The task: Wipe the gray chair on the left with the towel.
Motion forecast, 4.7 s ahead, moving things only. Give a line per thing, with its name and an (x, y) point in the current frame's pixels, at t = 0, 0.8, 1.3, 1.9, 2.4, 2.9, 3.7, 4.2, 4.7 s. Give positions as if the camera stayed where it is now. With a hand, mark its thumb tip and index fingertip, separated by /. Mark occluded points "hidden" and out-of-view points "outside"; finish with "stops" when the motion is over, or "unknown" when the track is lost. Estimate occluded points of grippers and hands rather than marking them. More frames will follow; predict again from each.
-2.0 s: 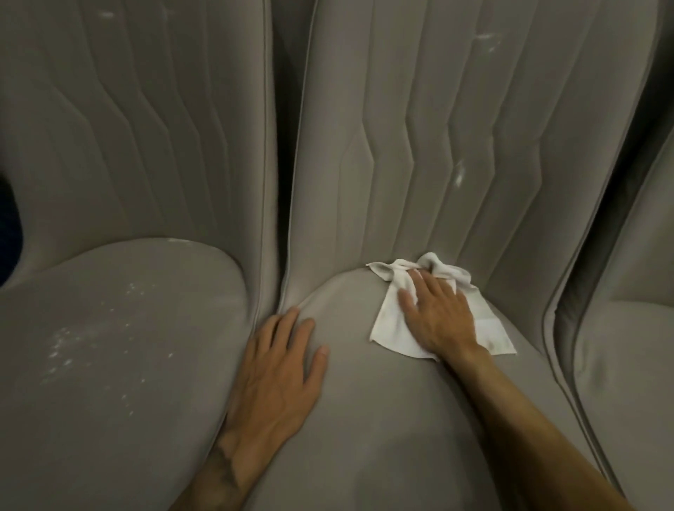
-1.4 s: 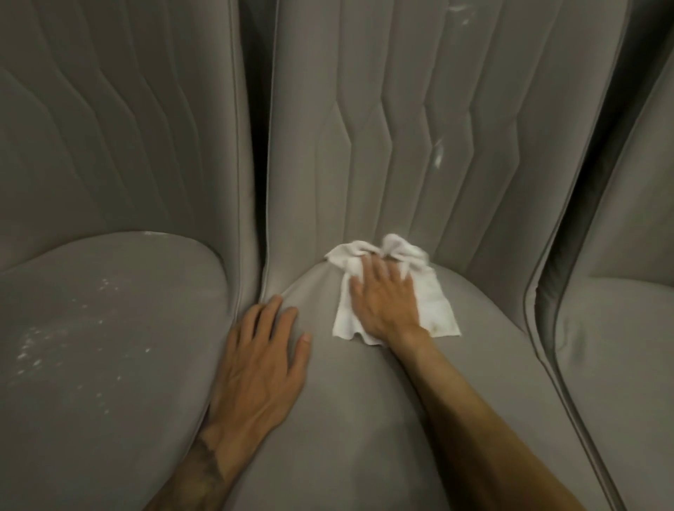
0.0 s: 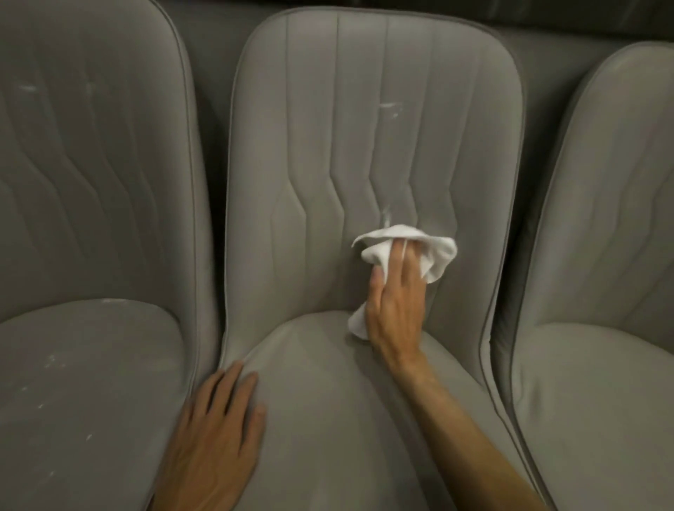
white towel: (403, 263) (398, 231) (427, 213) (492, 121) (482, 66) (428, 46) (343, 64) (334, 32) (284, 79)
left hand: (259, 396)/(248, 379) (272, 276)/(263, 255) (281, 265)/(275, 236) (280, 265)/(273, 235) (278, 263)/(275, 235) (276, 262)/(271, 230) (271, 229)/(272, 190) (269, 231)/(271, 192) (267, 230)/(259, 190)
right hand: (383, 264)/(403, 234) (367, 244)/(379, 210) (400, 232)/(410, 196) (454, 139)/(475, 93) (441, 78)/(469, 27) (382, 69)/(406, 18) (313, 86)/(318, 37) (300, 54)/(306, 3) (263, 119)/(262, 70)

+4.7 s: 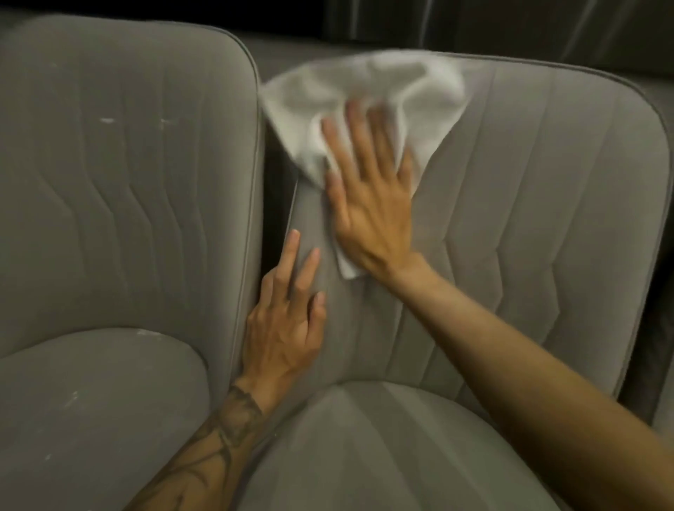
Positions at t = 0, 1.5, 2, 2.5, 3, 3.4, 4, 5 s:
white towel: (364, 129) (340, 265) (323, 321) (314, 427) (288, 479) outside outside outside
left hand: (320, 291)/(317, 246) (283, 356)/(280, 310) (280, 404)/(262, 353) outside/(217, 461) outside/(213, 492) outside outside outside
right hand: (334, 170)/(340, 118) (310, 293)/(311, 248) (304, 343)/(310, 296) (302, 460)/(280, 446) (301, 505)/(276, 475) outside outside outside

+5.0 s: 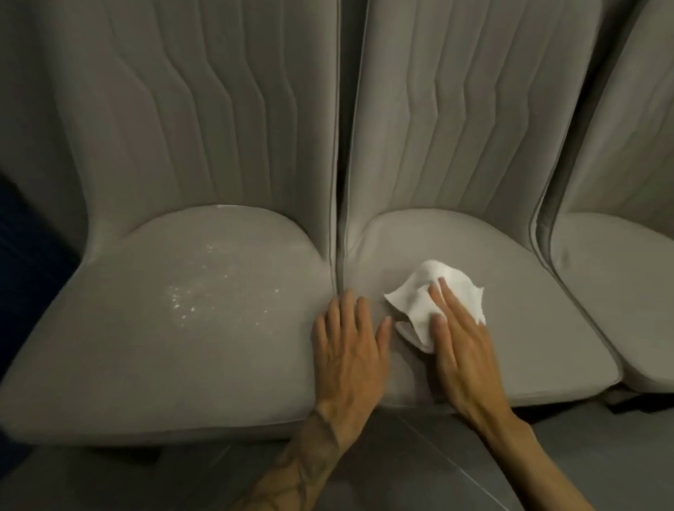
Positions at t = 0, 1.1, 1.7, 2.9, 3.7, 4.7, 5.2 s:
white towel: (435, 303) (296, 321) (256, 327) (201, 280) (237, 255) (193, 322) (152, 354)
left hand: (385, 318)/(357, 309) (165, 348)/(148, 321) (105, 336)/(98, 315) (127, 335)/(117, 311) (122, 335)/(111, 310) (88, 336)/(78, 305) (74, 340)/(76, 305)
right hand: (441, 317)/(439, 283) (245, 320)/(259, 283) (219, 326)/(220, 290) (165, 282)/(165, 253) (194, 257)/(200, 233) (132, 338)/(135, 296) (88, 396)/(75, 354)

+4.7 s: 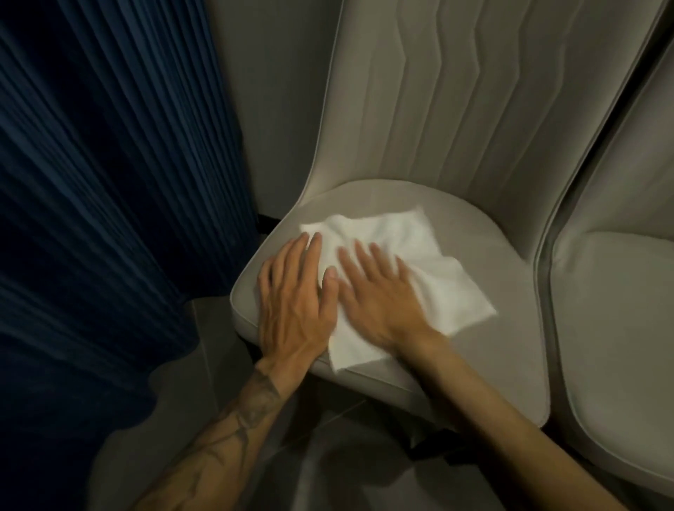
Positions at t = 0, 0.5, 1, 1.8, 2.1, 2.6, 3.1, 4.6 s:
white towel: (392, 284) (363, 300) (297, 278) (340, 220) (373, 215) (397, 207) (401, 208) (484, 244)
left hand: (327, 265)/(313, 237) (318, 264)/(315, 236) (278, 268)/(282, 241) (296, 242)/(291, 224) (297, 248)/(289, 233) (305, 249)/(294, 236) (307, 251)/(298, 236) (330, 227)/(323, 210)
right hand: (341, 281)/(346, 245) (309, 318)/(300, 278) (250, 306)/(246, 261) (311, 222)/(301, 202) (357, 212)/(348, 194) (370, 197)/(366, 180) (364, 193)/(371, 181) (472, 228)/(473, 227)

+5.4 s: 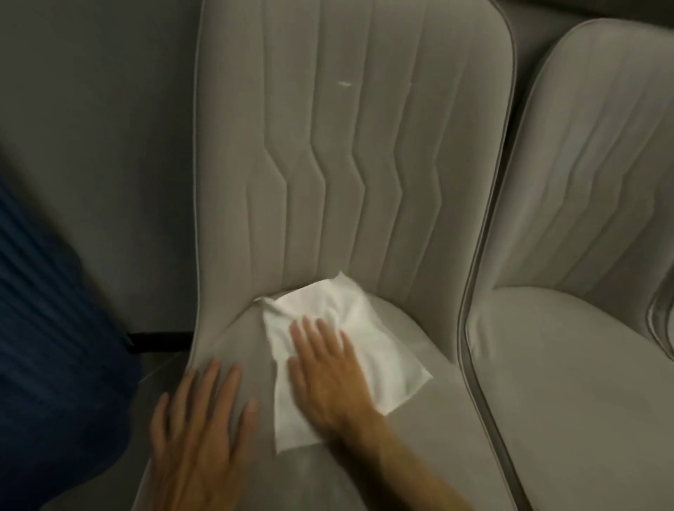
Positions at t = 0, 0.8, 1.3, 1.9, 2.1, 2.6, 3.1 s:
white towel: (335, 356) (374, 371) (380, 294) (414, 180) (423, 148) (434, 122) (382, 141)
left hand: (241, 400)/(223, 370) (248, 395)/(232, 373) (245, 318)/(205, 285) (247, 237)/(190, 205) (253, 224)/(193, 204) (251, 227)/(196, 200) (249, 170)/(196, 120)
right hand: (296, 358)/(298, 323) (346, 364)/(339, 324) (369, 283)/(376, 249) (391, 192)/(411, 150) (402, 154)/(426, 110) (405, 141)/(433, 90) (359, 156)/(378, 108)

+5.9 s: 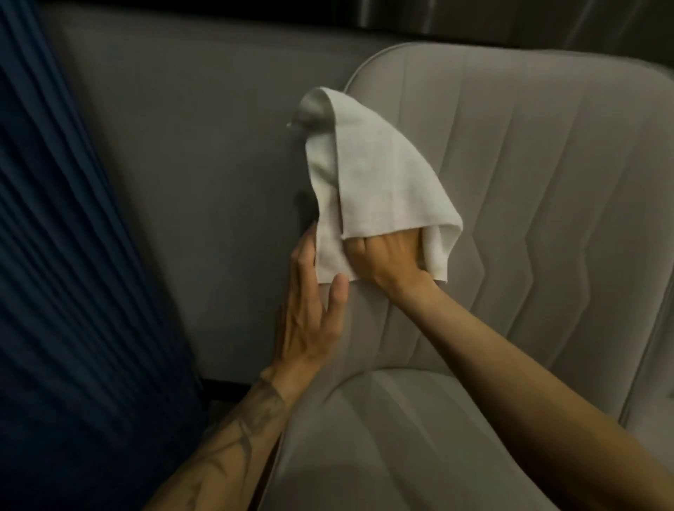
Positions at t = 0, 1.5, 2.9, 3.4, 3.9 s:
white towel: (374, 188) (406, 336) hidden (475, 420) (457, 427)
left hand: (338, 267)/(312, 222) (330, 360)/(291, 306) (336, 360)/(295, 311) (320, 437)/(290, 378) (314, 464)/(291, 405)
right hand: (467, 319)/(428, 303) (376, 334)/(370, 310) unknown

